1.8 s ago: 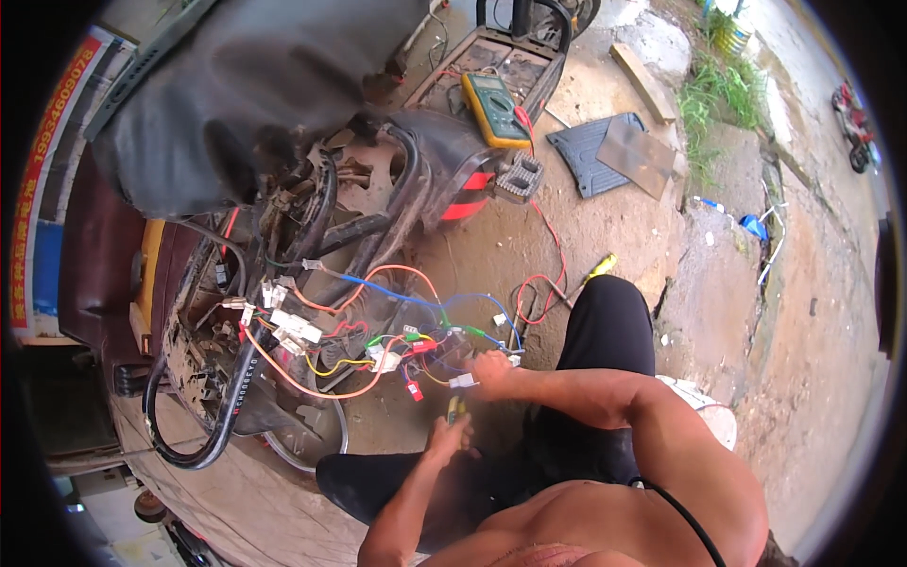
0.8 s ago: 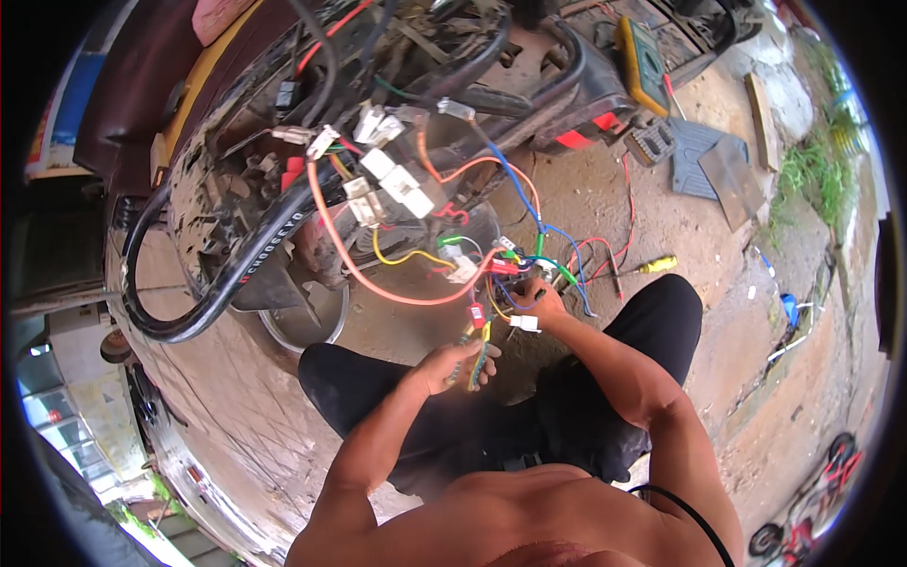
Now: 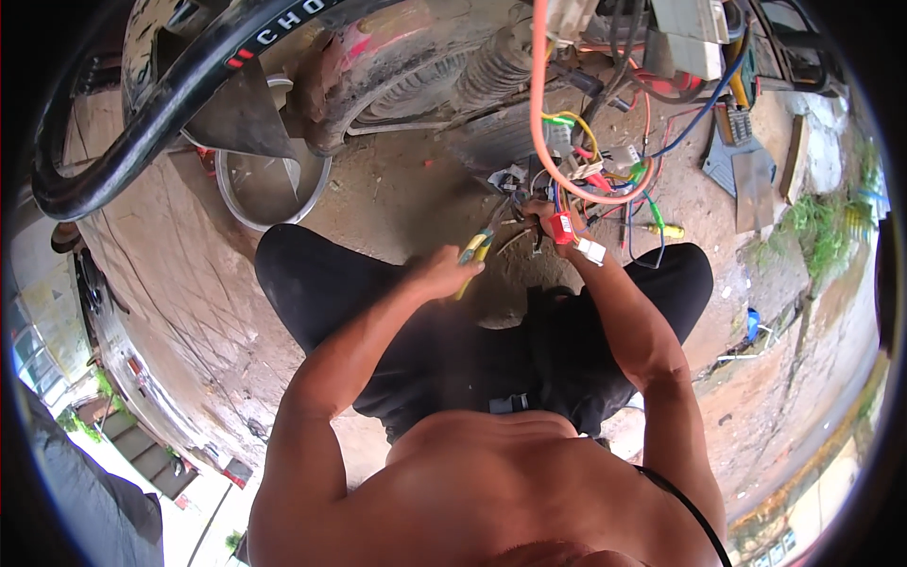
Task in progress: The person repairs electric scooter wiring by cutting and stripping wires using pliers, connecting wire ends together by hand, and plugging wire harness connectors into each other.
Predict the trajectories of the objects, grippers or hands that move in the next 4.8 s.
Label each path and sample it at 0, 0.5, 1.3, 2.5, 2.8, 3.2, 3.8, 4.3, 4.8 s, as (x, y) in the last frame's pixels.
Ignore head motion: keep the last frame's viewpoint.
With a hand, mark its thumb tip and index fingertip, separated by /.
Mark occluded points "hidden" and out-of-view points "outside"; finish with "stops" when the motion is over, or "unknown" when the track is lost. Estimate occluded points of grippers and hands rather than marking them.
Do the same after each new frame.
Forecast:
short multi-wire cable with white connector: (537, 231) (526, 233) (526, 233) (530, 243) (535, 239) (536, 213) (527, 213) stops
left hand: (476, 266)/(460, 277) (475, 265)/(455, 271) (476, 257)/(457, 260) (479, 258)/(460, 259) (476, 258)/(454, 262) (477, 261)/(456, 261) (491, 263)/(484, 265) (497, 264)/(492, 267) (497, 260)/(485, 265)

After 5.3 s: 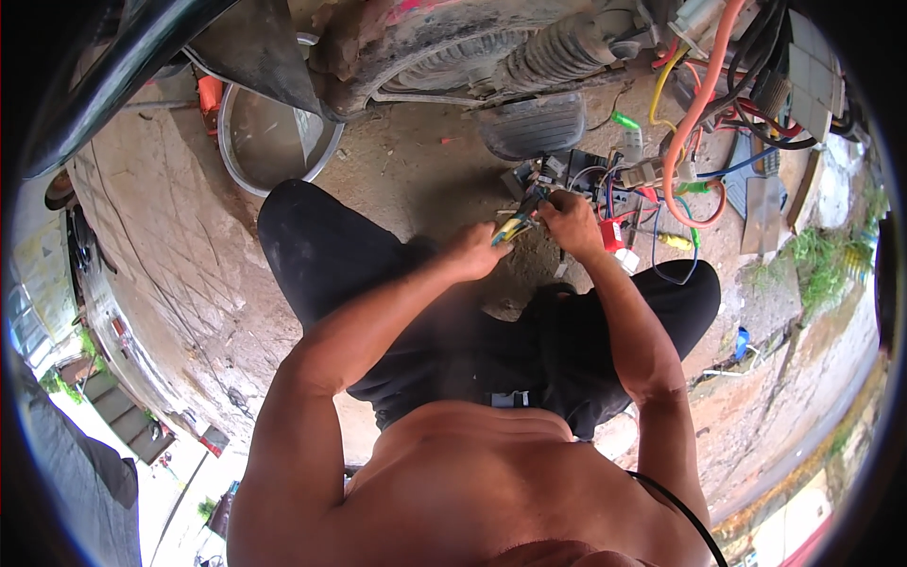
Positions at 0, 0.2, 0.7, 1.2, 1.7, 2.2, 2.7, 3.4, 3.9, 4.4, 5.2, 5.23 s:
left hand: (506, 246)/(494, 239) (506, 250)/(499, 241) (511, 258)/(508, 246) (506, 251)/(500, 248) (507, 249)/(485, 242) (509, 251)/(490, 250) (504, 247)/(487, 241) (493, 235)/(479, 224) (507, 246)/(496, 243) (508, 244)/(496, 250) (504, 239)/(492, 243) (503, 240)/(491, 244)

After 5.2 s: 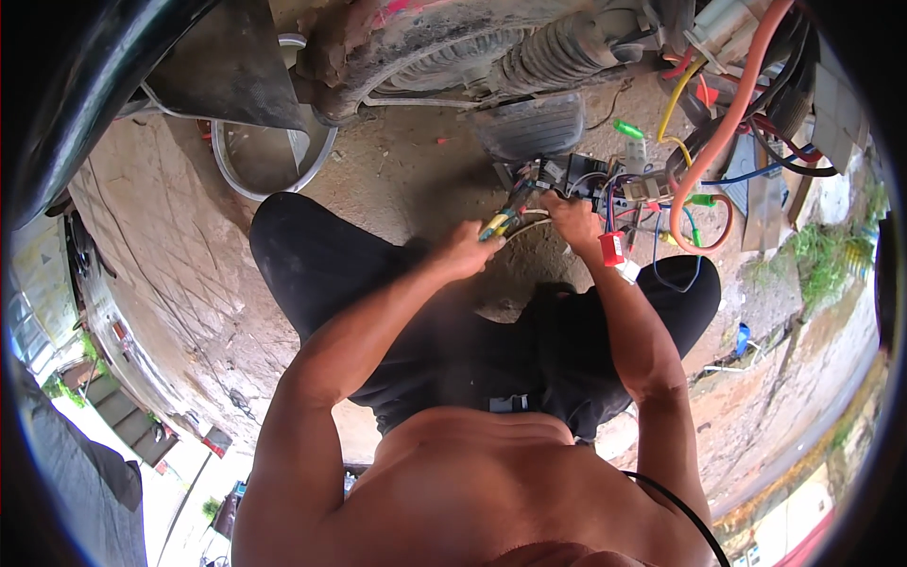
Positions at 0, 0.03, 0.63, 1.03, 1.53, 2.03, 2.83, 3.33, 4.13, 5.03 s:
left hand: (502, 241)/(490, 245) (502, 242)/(489, 246) (496, 250)/(478, 245) (492, 248)/(478, 239) (490, 246)/(476, 237) (488, 247)/(478, 234) (493, 249)/(484, 242) (502, 243)/(498, 238) (505, 241)/(503, 231) (497, 239)/(496, 214)
right hand: (550, 205)/(548, 198) (550, 207)/(548, 201) (547, 203)/(549, 198) (545, 213)/(539, 207) (543, 212)/(541, 206) (548, 214)/(541, 206) (537, 200)/(537, 201) (538, 202)/(544, 192) (548, 212)/(538, 203) (532, 203)/(537, 200)

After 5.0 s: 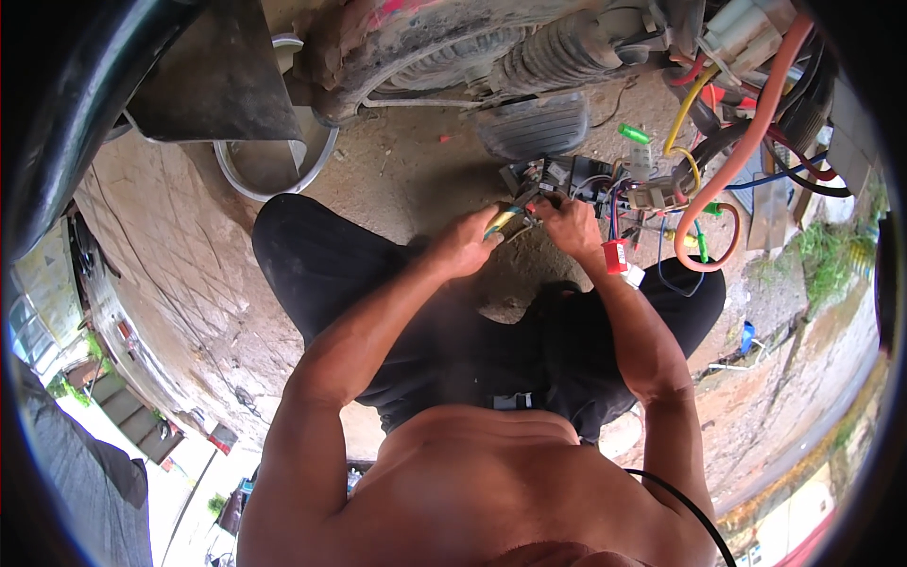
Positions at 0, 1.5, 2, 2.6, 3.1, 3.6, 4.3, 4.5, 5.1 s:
yellow-green handled pliers: (503, 220) (504, 217) (501, 218) (478, 213) (455, 215) (458, 212) (489, 248) stops
short multi-wire cable with white connector: (551, 203) (550, 202) (544, 205) (539, 210) (518, 217) (524, 223) (514, 210) (498, 213) (490, 216)
black cable sleeve: hidden hidden hidden hidden hidden (523, 217) (510, 204) (486, 179) (480, 184)
left hand: (501, 238)/(501, 213) (507, 234)/(498, 218) (509, 237)/(496, 227) (491, 225)/(487, 235) (475, 231)/(474, 235) (475, 218)/(473, 225) (513, 219)/(512, 226) (487, 196)/(486, 205) (479, 183)/(472, 197)
right hand: (537, 202)/(543, 199) (536, 203)/(547, 200) (542, 202)/(545, 199) (545, 193)/(529, 197) (512, 216)/(499, 200) (522, 192)/(516, 186) (508, 198)/(507, 192) (496, 219)/(495, 208) (497, 232)/(505, 225)

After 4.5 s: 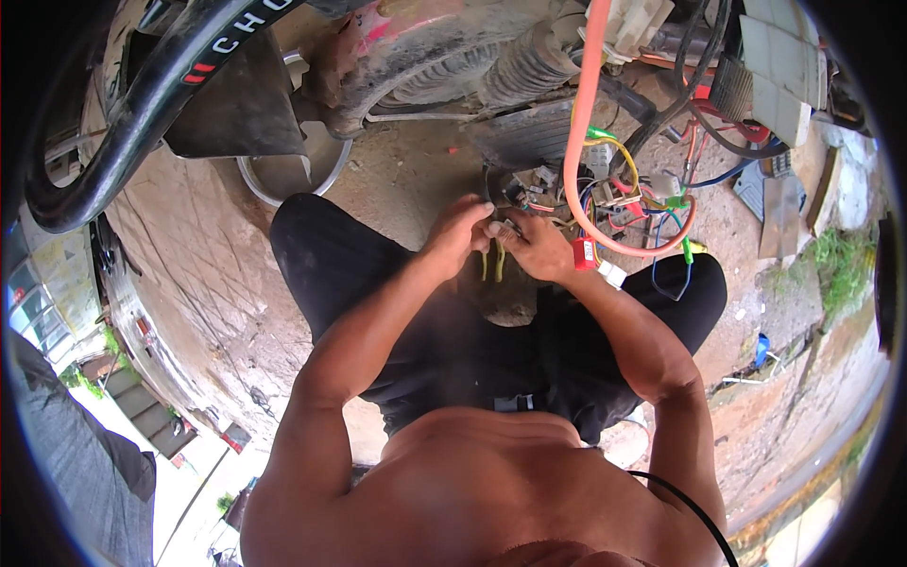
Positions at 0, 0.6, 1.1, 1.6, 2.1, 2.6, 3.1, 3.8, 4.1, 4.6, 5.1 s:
short multi-wire cable with white connector: (499, 221) (491, 224) (492, 233) (493, 235) (514, 224) (521, 233) (541, 238) (531, 243) (527, 237) (527, 227) (526, 225)
black cable sleeve: (488, 189) (481, 193) (392, 155) hidden hidden hidden hidden hidden hidden hidden hidden
left hand: (488, 205)/(487, 214) (481, 193)/(474, 206) (417, 154)/(421, 167) (482, 201)/(487, 202) (498, 208)/(502, 214) (507, 227)/(493, 234) (503, 243)/(480, 225) (491, 280)/(495, 258) (489, 278)/(490, 255) (493, 279)/(495, 267) (496, 284)/(498, 267)
right hand: (496, 226)/(497, 216) (497, 239)/(506, 233) (506, 260)/(511, 247) (507, 257)/(512, 249) (514, 222)/(508, 228) (535, 222)/(533, 216) (535, 236)/(536, 228) (523, 222)/(521, 223) (526, 216)/(524, 225) (519, 226)/(515, 218) (516, 235)/(511, 226)

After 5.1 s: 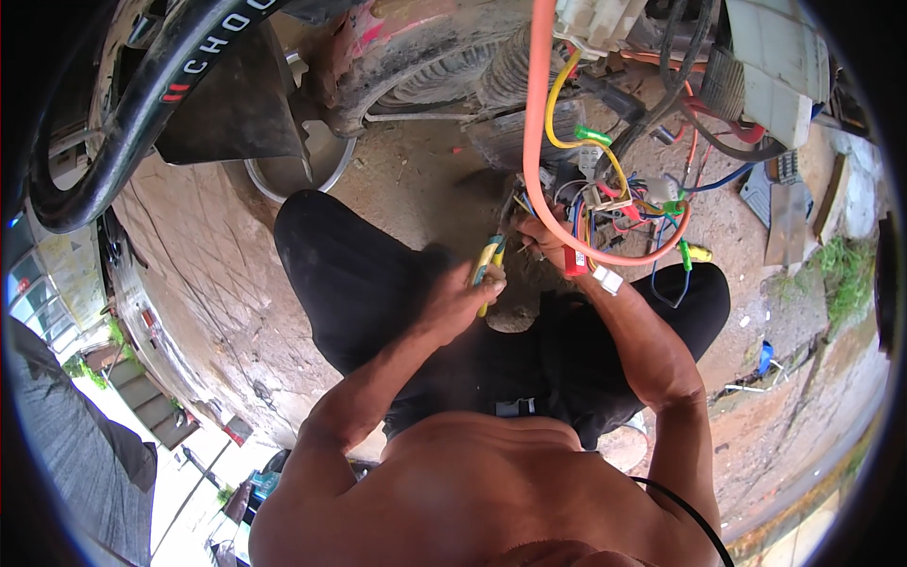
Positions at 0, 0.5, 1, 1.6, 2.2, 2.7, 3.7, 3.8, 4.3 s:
yellow-green handled pliers: (492, 255) (484, 256) (474, 262) (474, 260) (479, 253) (458, 214) (459, 233) (458, 235) (477, 252)
short multi-wire cable with white connector: (527, 227) (518, 216) (516, 230) (518, 230) (522, 220) (510, 228) (508, 230) (504, 232) (518, 213)
left hand: (495, 286)/(498, 268) (487, 288)/(482, 280) (483, 284)/(476, 269) (486, 280)/(470, 273) (464, 274)/(480, 283) (473, 243)/(479, 229) (479, 260)/(480, 253) (476, 261)/(478, 253) (487, 285)/(491, 271)
right hand: (517, 236)/(513, 227) (515, 227)/(510, 224) (509, 223)/(510, 212) (511, 222)/(506, 214) (518, 221)/(513, 229) (507, 234)/(500, 239) (504, 212)/(502, 224) stops

